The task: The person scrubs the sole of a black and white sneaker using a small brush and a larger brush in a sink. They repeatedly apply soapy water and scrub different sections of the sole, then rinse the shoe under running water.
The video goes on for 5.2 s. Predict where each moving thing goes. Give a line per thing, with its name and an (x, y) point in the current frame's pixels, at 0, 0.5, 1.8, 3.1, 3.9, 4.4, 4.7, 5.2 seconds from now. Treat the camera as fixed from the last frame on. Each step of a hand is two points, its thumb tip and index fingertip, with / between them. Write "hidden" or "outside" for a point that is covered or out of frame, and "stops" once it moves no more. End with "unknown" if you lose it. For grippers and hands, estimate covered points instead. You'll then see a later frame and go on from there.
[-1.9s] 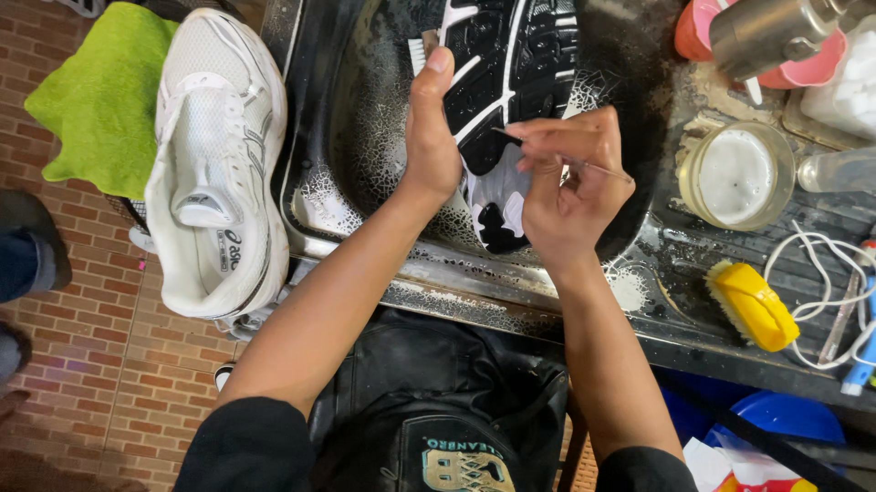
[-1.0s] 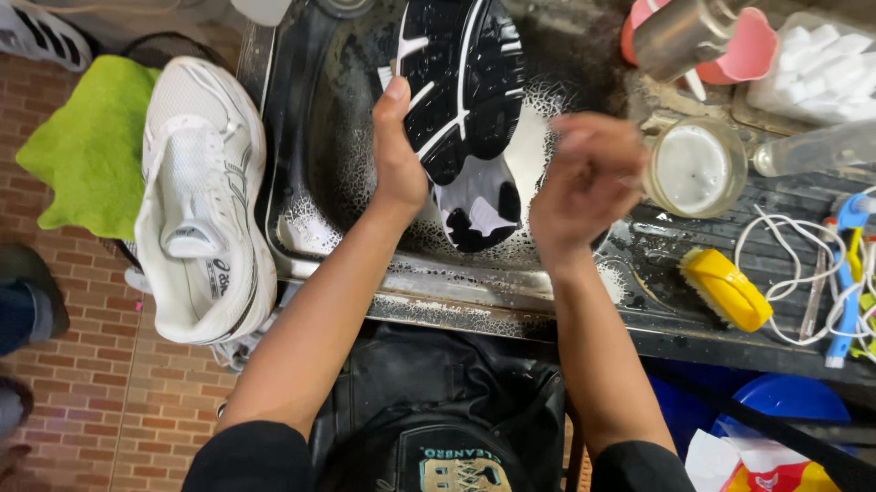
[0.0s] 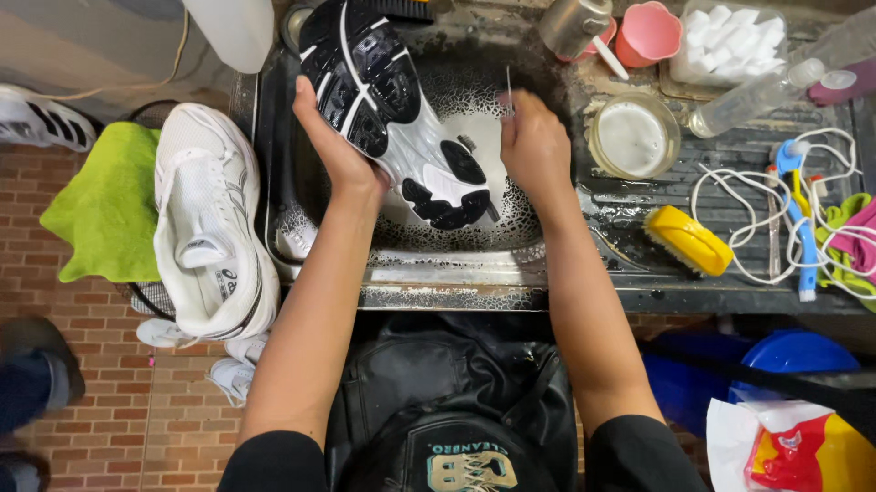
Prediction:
thin metal pick: (508, 90) (500, 174) hidden hidden hidden hidden hidden hidden
small black brush: (482, 189) (482, 189) (482, 189) (534, 121) (529, 178) (488, 179) (468, 195) (453, 200)
left hand: (301, 89)/(345, 61) (308, 92)/(338, 83) (316, 82)/(350, 50) (354, 98)/(361, 86) (364, 93)/(376, 100) (355, 98)/(363, 100) (377, 101)/(382, 95) (379, 102)/(384, 111)
right hand: (513, 129)/(505, 111) (513, 191)/(500, 183) (510, 140)/(486, 149) (546, 140)/(554, 138) (528, 146)/(548, 188) (508, 155)/(519, 190) (474, 173)/(477, 202) (454, 175)/(470, 208)

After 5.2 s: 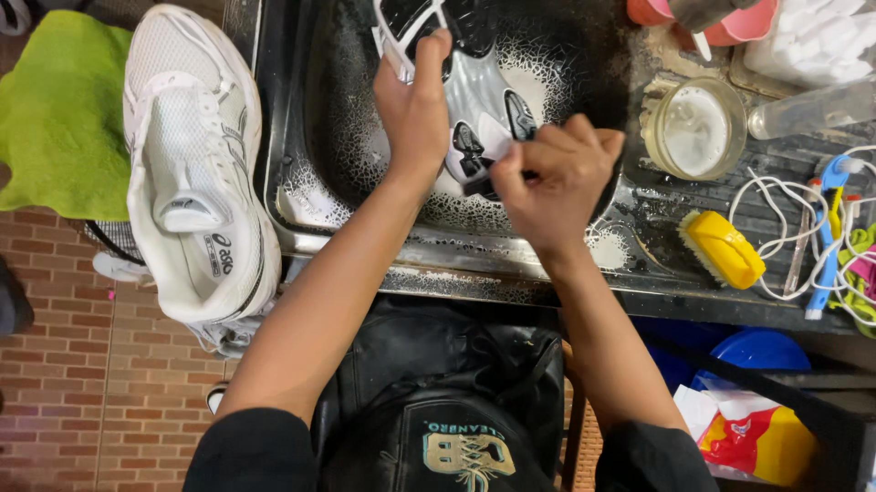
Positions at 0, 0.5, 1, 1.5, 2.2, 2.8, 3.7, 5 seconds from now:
black-soled white sneaker: (465, 79) (461, 75) (471, 81) (463, 76) (461, 77) (463, 75) (487, 96) (461, 74)
small black brush: (501, 179) (544, 163) (514, 164) (509, 161) (505, 194) (523, 175) (548, 151) (515, 206)
left hand: (440, 45)/(442, 58) (427, 48)/(434, 38) (435, 55)/(434, 36) (421, 49)/(423, 32) (435, 45)/(441, 49) (430, 47)/(437, 54) (468, 66)/(471, 59) (422, 41)/(443, 46)
right hand: (517, 154)/(525, 193) (577, 142)/(577, 183) (547, 141)/(548, 183) (539, 137)/(549, 183) (523, 165)/(528, 197) (550, 152)/(549, 190) (578, 125)/(591, 169) (550, 179)/(563, 225)

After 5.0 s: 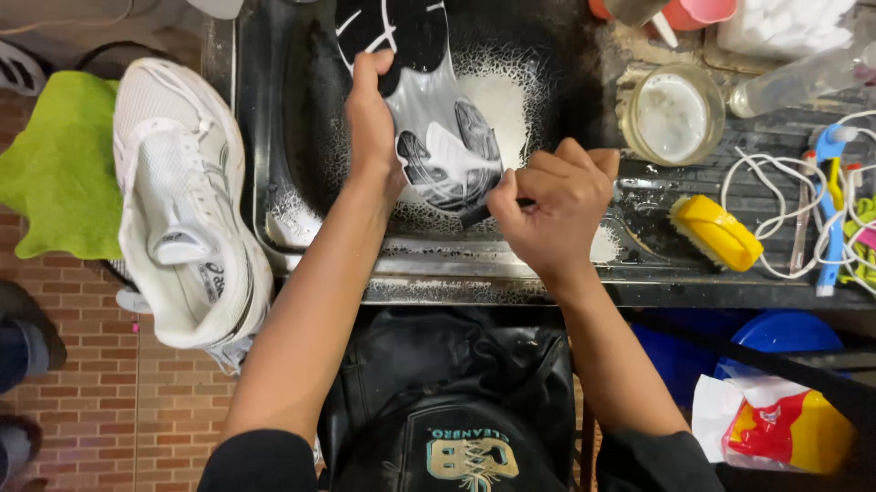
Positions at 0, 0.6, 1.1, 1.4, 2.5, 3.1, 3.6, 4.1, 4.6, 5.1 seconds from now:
black-soled white sneaker: (422, 90) (415, 83) (421, 91) (424, 96) (446, 111) (450, 112) (454, 114) (434, 99) (436, 97) (432, 89)
small black brush: (490, 210) (508, 192) (492, 188) (482, 179) (476, 152) (470, 186) (462, 192) (477, 193) (489, 183) (518, 173)
left hand: (379, 65)/(402, 65) (373, 66)/(380, 57) (384, 71)/(394, 68) (391, 73)/(395, 70) (443, 80)/(420, 50) (440, 77)/(443, 59) (443, 76)/(453, 60) (407, 64)/(418, 56) (407, 64)/(416, 61) (399, 64)/(406, 55)
right hand: (515, 182)/(532, 226) (538, 169)/(543, 214) (514, 160)/(515, 194) (506, 156)/(514, 194) (495, 124)/(510, 165) (480, 151)/(501, 184) (479, 154)/(495, 191) (495, 162)/(515, 205) (521, 161)/(524, 200) (551, 154)/(552, 198)

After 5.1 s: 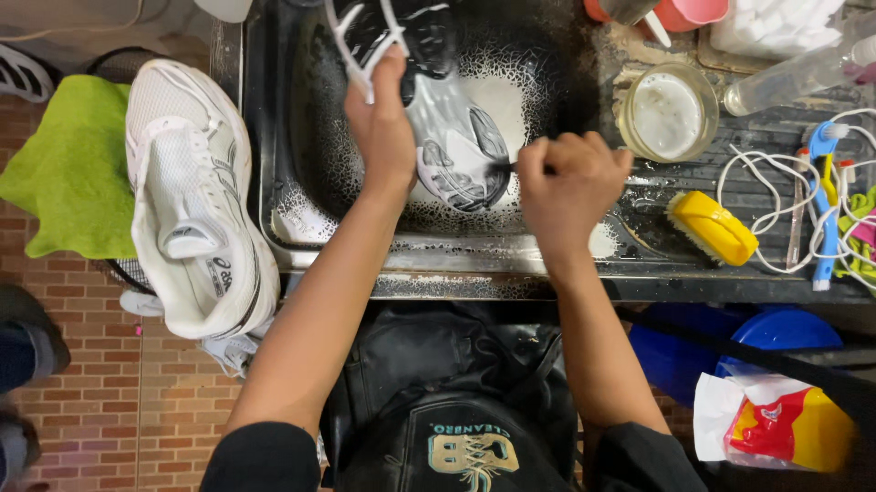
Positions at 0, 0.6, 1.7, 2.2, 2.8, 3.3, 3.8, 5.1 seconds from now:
black-soled white sneaker: (431, 87) (462, 109) (451, 114) (442, 111) (416, 84) (423, 87) (431, 93) (412, 33)
small black brush: (516, 168) (496, 161) (503, 208) (497, 213) (515, 192) (507, 187) (486, 193) (433, 38)
left hand: (399, 63)/(405, 55) (449, 78)/(454, 63) (422, 74)/(440, 73) (407, 72)/(416, 68) (370, 57)/(388, 52) (378, 60)/(387, 48) (400, 64)/(403, 51) (405, 60)/(379, 15)
right hand: (548, 149)/(549, 192) (523, 132)/(527, 173) (535, 166)/(548, 209) (528, 173)/(533, 213) (548, 167)/(551, 210) (542, 158)/(546, 203) (514, 168)/(517, 208) outside

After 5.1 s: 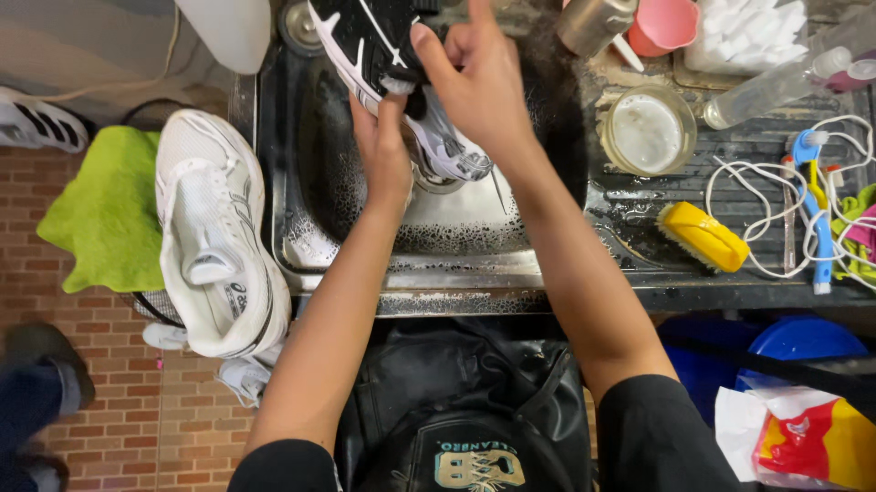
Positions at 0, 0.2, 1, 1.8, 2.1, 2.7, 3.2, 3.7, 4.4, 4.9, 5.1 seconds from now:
black-soled white sneaker: (404, 75) (407, 65) (460, 84) (437, 79) (395, 85) (345, 69) (383, 83) (420, 119) (424, 126) (412, 116) (414, 117)
small black brush: (422, 79) (436, 80) (617, 123) (580, 95) (544, 96) (482, 88) (487, 30) (505, 143) (511, 153) (503, 149) (504, 152)
left hand: (398, 99)/(375, 62) (430, 100)/(389, 57) (492, 127)/(459, 91) (454, 132)/(426, 100) (387, 113)/(333, 60) (389, 107)/(330, 75) (372, 106)/(346, 70) (373, 97)/(383, 103) (383, 87)/(405, 88) (348, 88)/(391, 79) (350, 91)/(382, 80)
right hand: (422, 36)/(441, 14) (423, 42)/outside (637, 106)/(592, 120) (600, 105)/(566, 125) (560, 102)/(533, 126) (468, 124)/(481, 112) (451, 55)/(460, 19) (491, 184)/(514, 177) (494, 194)/(517, 187) (477, 210)/(506, 174) (480, 213)/(501, 179)

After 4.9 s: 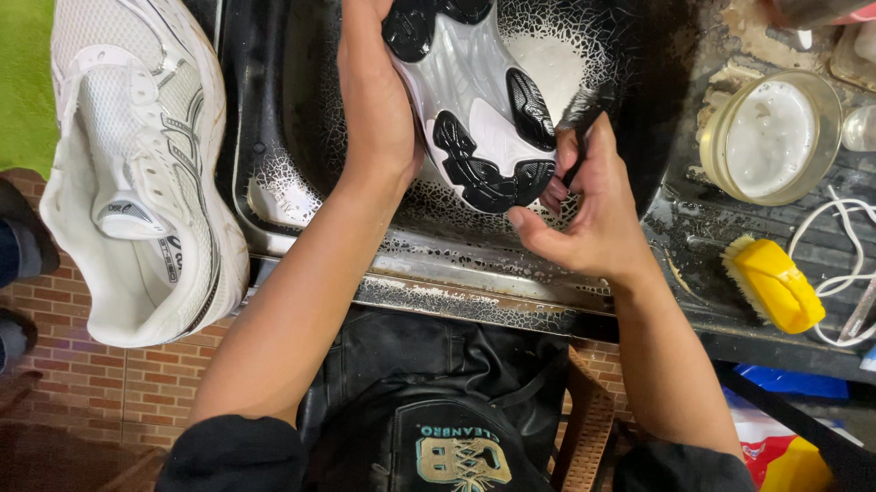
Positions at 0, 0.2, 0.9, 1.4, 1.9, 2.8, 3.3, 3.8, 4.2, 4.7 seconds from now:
black-soled white sneaker: (458, 57) (461, 59) (457, 59) (460, 60) (459, 60) (464, 77) stops
small black brush: (580, 137) (579, 138) (575, 145) (571, 147) (573, 148) (562, 171) (546, 159) (553, 143) (564, 158) (569, 162)
left hand: outside outside outside outside outside outside (390, 11)/(413, 10) (390, 16)/(413, 8) outside outside
right hand: (516, 215)/(572, 173) (519, 216)/(562, 177) (519, 222)/(562, 173) (513, 220)/(554, 161) (522, 224)/(561, 180) (513, 238)/(556, 205) (509, 227)/(543, 194) (490, 222)/(546, 187) (516, 224)/(557, 198) (535, 210)/(570, 211)

